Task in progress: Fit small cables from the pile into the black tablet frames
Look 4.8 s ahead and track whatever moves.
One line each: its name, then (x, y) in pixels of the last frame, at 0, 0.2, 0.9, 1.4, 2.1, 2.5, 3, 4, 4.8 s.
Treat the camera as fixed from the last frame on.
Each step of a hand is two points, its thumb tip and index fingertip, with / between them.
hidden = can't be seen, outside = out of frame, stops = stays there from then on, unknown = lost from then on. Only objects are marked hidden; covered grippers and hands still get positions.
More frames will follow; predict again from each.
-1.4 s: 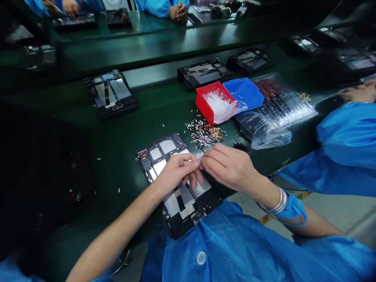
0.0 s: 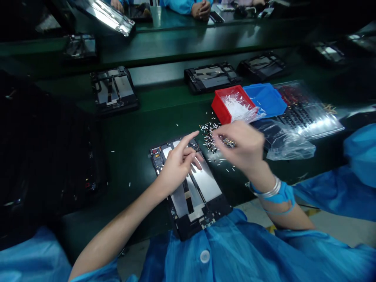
black tablet frame with silver panels: (189, 186) (189, 186) (189, 186) (189, 186) (189, 186) (189, 186) (189, 186) (189, 186) (117, 95)
small black flex cable: (214, 136) (224, 121) (158, 180) (156, 178) (159, 171) (158, 164) (158, 167) (160, 168) hidden
left hand: (198, 154)/(199, 132) (198, 150)/(195, 128) (149, 207)/(154, 192) (157, 210)/(163, 195) (155, 207)/(164, 194) (169, 209)/(171, 189) (169, 210)/(172, 188) (149, 195)/(152, 177) (116, 95)/(114, 84)
right hand: (219, 130)/(214, 134) (226, 125)/(219, 116) (162, 182)/(162, 177) (162, 177)/(162, 175) (166, 171)/(168, 173) (164, 164)/(164, 161) (163, 164)/(167, 165) (200, 158)/(201, 152) (201, 163)/(193, 156)

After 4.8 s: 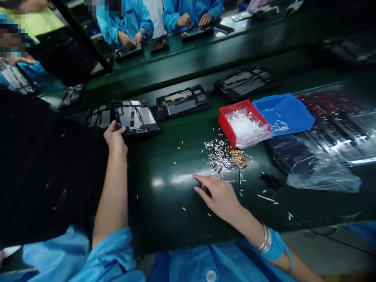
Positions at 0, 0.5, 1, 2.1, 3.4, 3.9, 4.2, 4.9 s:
black tablet frame with silver panels: (135, 118) (130, 110) (130, 110) (130, 110) hidden hidden hidden hidden
black tablet frame with silver panels: (182, 102) (182, 100) (189, 101) (186, 183) stops
left hand: (131, 121)/(130, 112) (162, 110)/(158, 108) (171, 108)/(171, 105) (221, 196)/(225, 184) (234, 206)/(243, 200) (245, 223)/(248, 204) stops
right hand: (198, 185)/(193, 177) (197, 192)/(192, 186) (198, 191)/(195, 188) (246, 167)/(248, 172) (274, 188)/(268, 188) (274, 189)/(270, 190) (266, 190)/(261, 191) (246, 185)/(245, 187)

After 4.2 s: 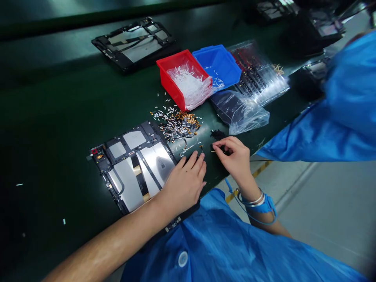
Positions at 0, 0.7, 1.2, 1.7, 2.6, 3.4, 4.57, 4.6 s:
right hand: (216, 145)/(213, 147) (201, 146)/(200, 149) (206, 149)/(200, 147) (204, 147)/(199, 141) (212, 138)/(208, 139) (214, 137)/(211, 139) (207, 151)/(202, 148) (207, 150)/(202, 148)

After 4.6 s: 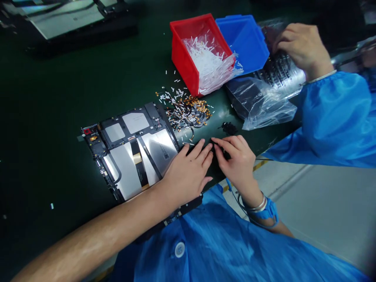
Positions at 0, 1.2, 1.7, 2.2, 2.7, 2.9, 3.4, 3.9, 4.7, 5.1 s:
left hand: (212, 176)/(212, 152) (210, 168)/(209, 152) (210, 168)/(207, 149) (210, 169)/(208, 149) stops
right hand: (216, 144)/(211, 140) (225, 137)/(221, 140) (225, 129)/(219, 129) (217, 129)/(216, 132) (221, 131)/(218, 133) (222, 136)/(218, 137) (216, 131)/(214, 133) (215, 132)/(206, 133) (217, 137)/(205, 132) (218, 137)/(205, 132)

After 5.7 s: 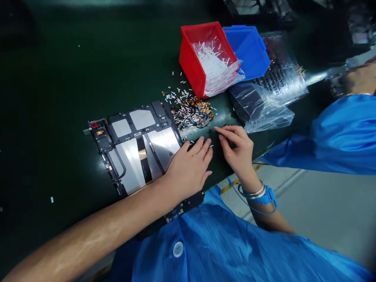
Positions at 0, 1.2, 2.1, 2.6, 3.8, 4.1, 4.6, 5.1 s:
left hand: (210, 170)/(211, 148) (210, 169)/(211, 147) (65, 32)/(50, 11) outside unknown
right hand: (221, 135)/(211, 129) (216, 136)/(208, 133) (222, 129)/(219, 125) (224, 126)/(222, 125) outside unknown

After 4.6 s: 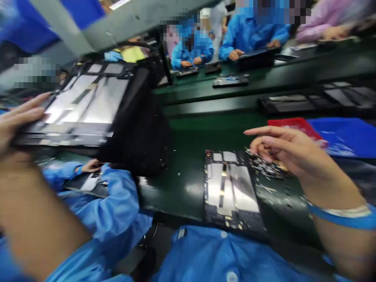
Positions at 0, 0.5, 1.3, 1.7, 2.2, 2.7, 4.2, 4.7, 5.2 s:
black tablet frame with silver panels: (289, 103) (289, 103) (289, 103) (289, 103) (289, 103) (289, 103) (261, 102) (250, 116) (240, 168)
small black flex cable: hidden (293, 198) (274, 173) (272, 170) (279, 171) (271, 170) (332, 145) (325, 144) (325, 142)
right hand: (258, 139)/(245, 133) (303, 202)/(298, 202) (279, 175)/(276, 180) (275, 171)/(271, 172) (289, 171)/(285, 171) (275, 170)/(271, 173) (332, 147)/(327, 143) (326, 147)/(323, 142) (310, 147)/(315, 142)

